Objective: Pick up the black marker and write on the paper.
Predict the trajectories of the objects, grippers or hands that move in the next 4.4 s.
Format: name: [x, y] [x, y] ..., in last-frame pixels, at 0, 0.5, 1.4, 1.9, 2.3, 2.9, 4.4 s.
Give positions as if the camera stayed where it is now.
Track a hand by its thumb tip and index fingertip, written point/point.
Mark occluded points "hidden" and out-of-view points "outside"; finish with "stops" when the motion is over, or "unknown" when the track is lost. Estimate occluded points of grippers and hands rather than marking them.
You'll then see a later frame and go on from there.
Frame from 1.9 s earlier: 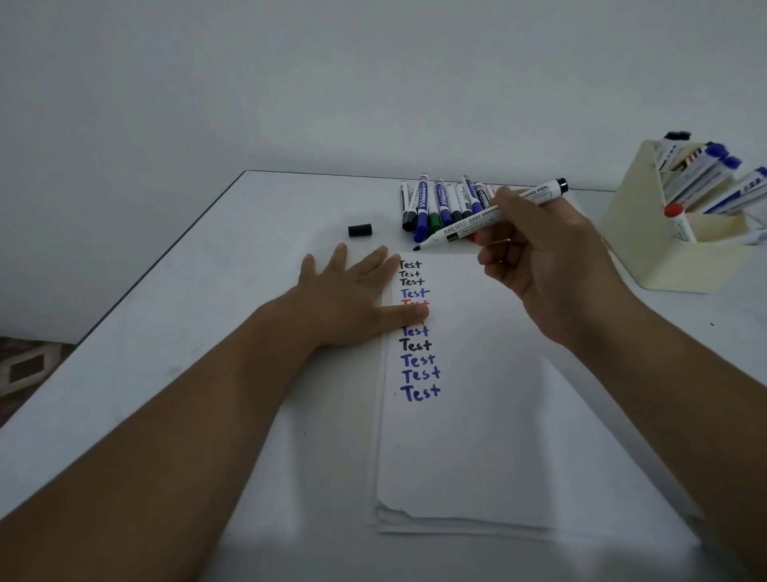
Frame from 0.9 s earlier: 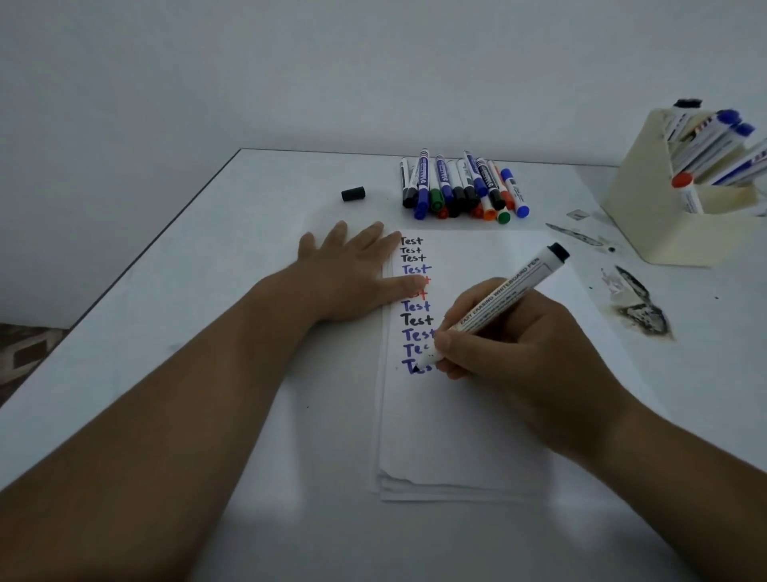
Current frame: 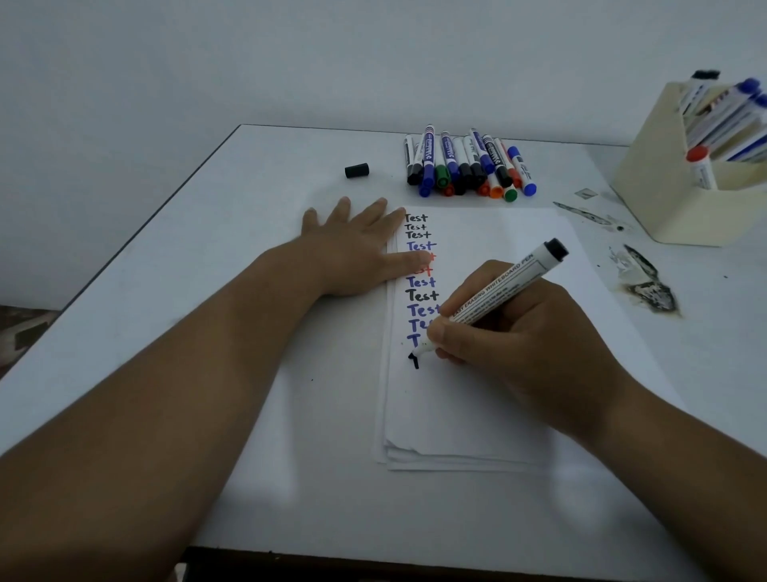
white marker with black end and small print: [491, 296] [501, 295] [512, 290] [516, 287] [516, 286] [524, 201] [487, 202]
small black marker cap: [356, 170] [356, 170] [356, 170] [356, 170] [356, 170] [356, 170] [386, 160]
left hand: [428, 257]/[401, 208] [427, 258]/[401, 208] [428, 258]/[402, 208] [427, 258]/[401, 208] [428, 258]/[401, 208] [428, 259]/[402, 210] [377, 177]/[382, 174]
right hand: [438, 325]/[450, 323] [441, 328]/[462, 328] [448, 326]/[469, 326] [455, 320]/[475, 325] [453, 315]/[471, 322] [473, 220]/[479, 212] [502, 195]/[505, 186]

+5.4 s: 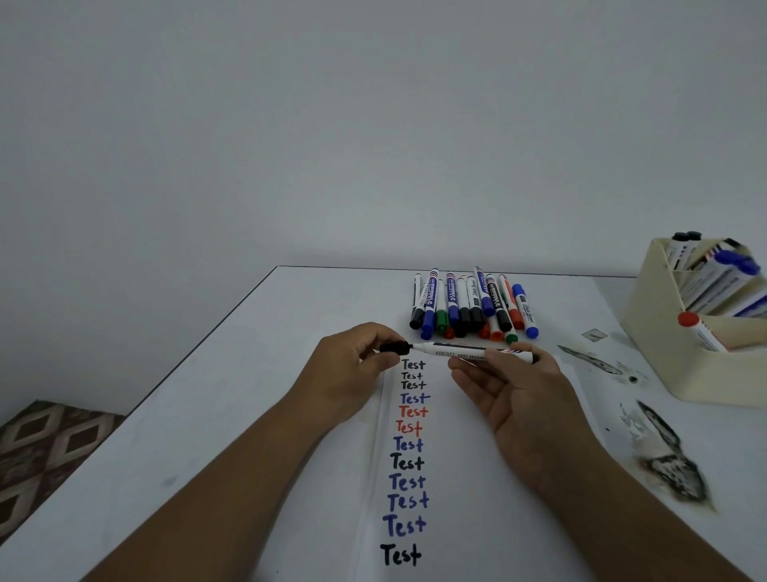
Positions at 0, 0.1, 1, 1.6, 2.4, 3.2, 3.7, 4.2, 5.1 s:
white marker with black end and small print: [472, 353] [473, 351] [468, 351] [473, 349] [472, 348] [765, 190] [746, 221] [730, 247] [730, 247]
small black marker cap: [394, 348] [394, 342] [396, 341] [405, 345] [411, 361] [713, 242] hidden hidden hidden
left hand: [393, 352]/[403, 344] [391, 347]/[403, 333] [402, 340]/[395, 336] [410, 344]/[406, 345] [423, 386]/[405, 342] [420, 367]/[404, 332] [420, 367]/[408, 338] [420, 368]/[408, 340] [419, 329]/[421, 313]
right hand: [483, 352]/[492, 333] [485, 352]/[492, 333] [481, 347]/[480, 333] [483, 341]/[481, 336] [485, 340]/[492, 328] outside [743, 214]/[725, 187] [484, 339]/[483, 313] [470, 349]/[474, 342]

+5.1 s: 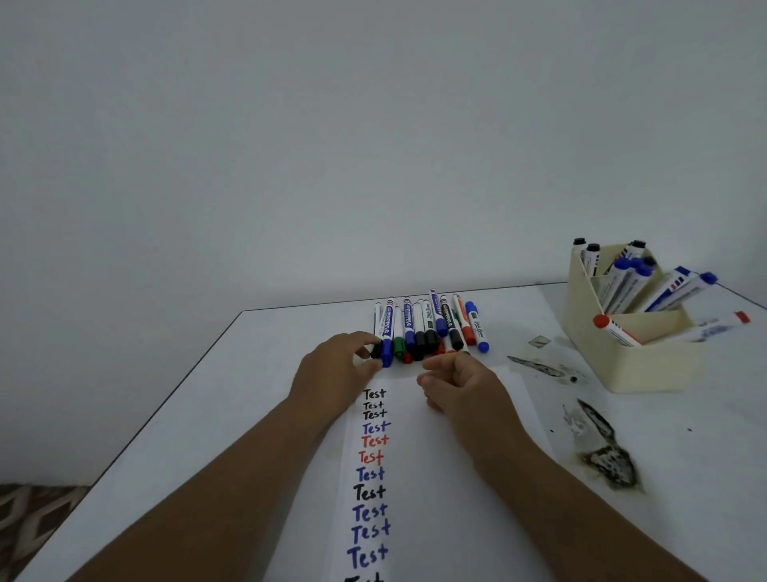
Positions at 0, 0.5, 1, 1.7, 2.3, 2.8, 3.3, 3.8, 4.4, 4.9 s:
black whiteboard marker with red and blue stripes: [379, 329] [377, 327] [378, 320] [435, 362] [440, 370] [455, 355] [452, 357] [453, 359] [414, 430] [423, 520]
black marker cap: [376, 350] [373, 352] [364, 344] [379, 383] [360, 384] [348, 384] [369, 379] stops
left hand: [379, 358]/[379, 342] [375, 353]/[384, 342] [352, 355]/[358, 341] [394, 391]/[395, 368] [404, 387]/[410, 359] [339, 387]/[354, 363] [360, 381]/[368, 352] [376, 423]/[345, 366] [373, 429]/[347, 367] [375, 431]/[346, 370]
right hand: [423, 372]/[425, 365] [423, 371]/[425, 362] [426, 366]/[427, 353] [425, 359]/[426, 356] [420, 374]/[418, 378] [445, 349]/[441, 351] [441, 350]/[438, 355] [439, 353]/[437, 351] [372, 438]/[375, 445] outside/[368, 580]

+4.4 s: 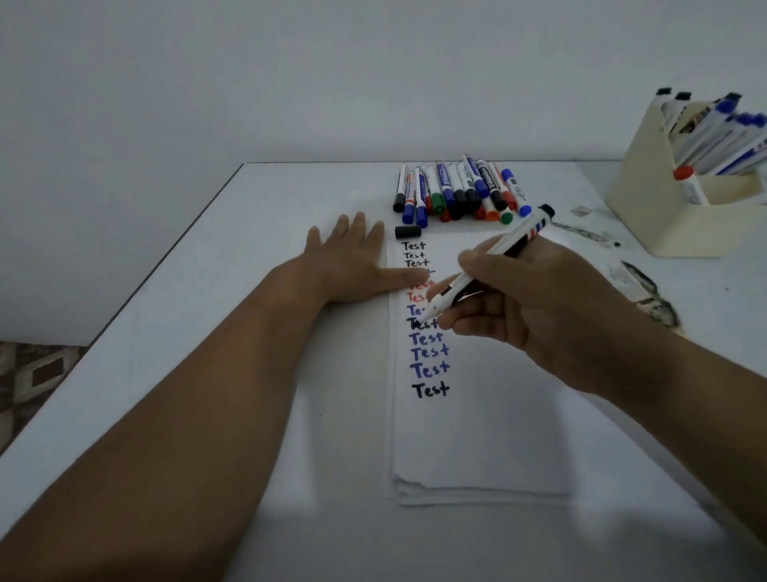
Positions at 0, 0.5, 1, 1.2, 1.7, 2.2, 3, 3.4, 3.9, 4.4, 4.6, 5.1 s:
black whiteboard marker with red and blue stripes: [487, 264] [499, 341] [495, 344] [490, 350] [499, 348] [508, 342] [510, 338] [521, 326] [516, 206] [527, 218] [520, 219] [526, 214]
black marker cap: [407, 232] [407, 232] [407, 232] [407, 232] [407, 232] [407, 232] [407, 232] [407, 232] [407, 232] [409, 234] [410, 240] [421, 220]
left hand: [426, 272]/[380, 223] [424, 278]/[379, 226] [424, 277]/[379, 225] [424, 278]/[379, 225] [424, 276]/[379, 225] [424, 276]/[379, 225] [425, 278]/[380, 226] [424, 277]/[379, 226] [426, 280]/[380, 227] [414, 240]/[403, 215] [416, 239]/[409, 235] [427, 226]/[427, 212]
right hand: [458, 259]/[455, 270] [434, 382]/[454, 380] [429, 387]/[453, 387] [427, 391]/[450, 390] [435, 392]/[462, 394] [446, 386]/[474, 387] [454, 384]/[481, 386] [455, 368]/[481, 372] [459, 227]/[471, 211] [491, 222]/[486, 215] [483, 223]/[487, 207] [508, 215]/[501, 205]

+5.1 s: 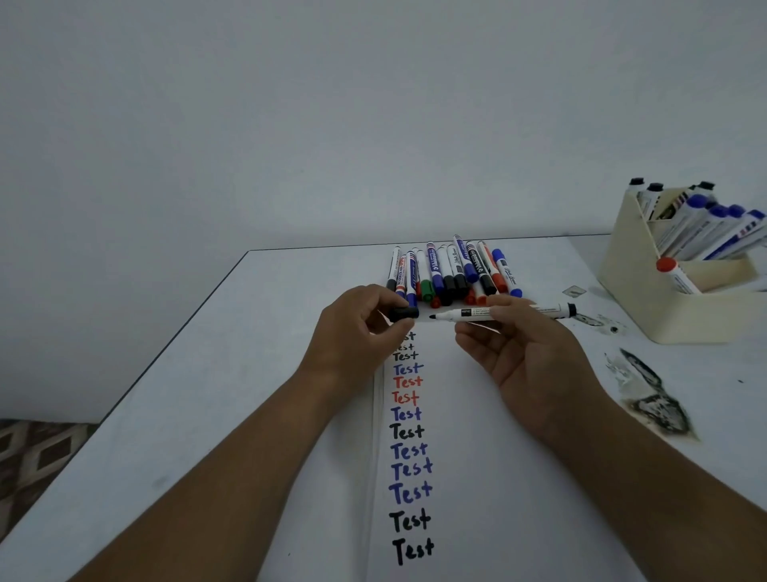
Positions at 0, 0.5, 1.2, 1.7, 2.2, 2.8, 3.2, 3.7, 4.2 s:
black whiteboard marker with red and blue stripes: [503, 313] [495, 310] [485, 311] [473, 315] [557, 207] [715, 144] [698, 167] [679, 193] [679, 193]
black marker cap: [404, 313] [412, 309] [416, 311] [413, 325] [503, 249] [673, 190] hidden hidden hidden
left hand: [410, 319]/[408, 307] [413, 316]/[412, 299] [417, 314]/[423, 303] [447, 377]/[411, 303] [437, 346]/[414, 313] [435, 344]/[418, 310] [434, 343]/[419, 309] [439, 347]/[418, 313] [428, 305]/[401, 281]
right hand: [489, 309]/[481, 299] [485, 303]/[478, 302] [474, 305]/[468, 302] [469, 317]/[467, 305] [559, 202]/[600, 139] [727, 132]/[732, 104] [702, 161]/[678, 159] [473, 278]/[467, 252] [470, 316]/[467, 299]

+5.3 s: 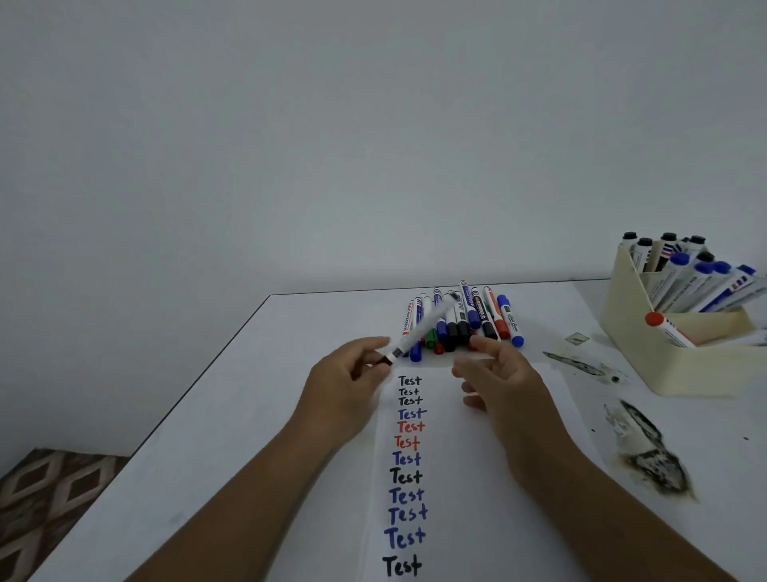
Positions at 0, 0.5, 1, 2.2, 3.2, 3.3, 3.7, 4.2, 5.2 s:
black whiteboard marker with red and blue stripes: [417, 332] [467, 365] [474, 366] [509, 355] [471, 498] [471, 525] [461, 539] [471, 534] [476, 537]
black marker cap: [383, 361] hidden hidden [412, 370] [408, 374] stops
left hand: [382, 361]/[391, 339] [429, 379]/[429, 378] [439, 383]/[436, 382] [416, 384]/[409, 341] [416, 419]/[383, 359] stops
right hand: [457, 351]/[467, 334] [466, 358]/[462, 351] [476, 350]/[466, 352] [520, 331]/[505, 338] [397, 558]/[407, 552] [401, 571]/[412, 580] outside outside outside

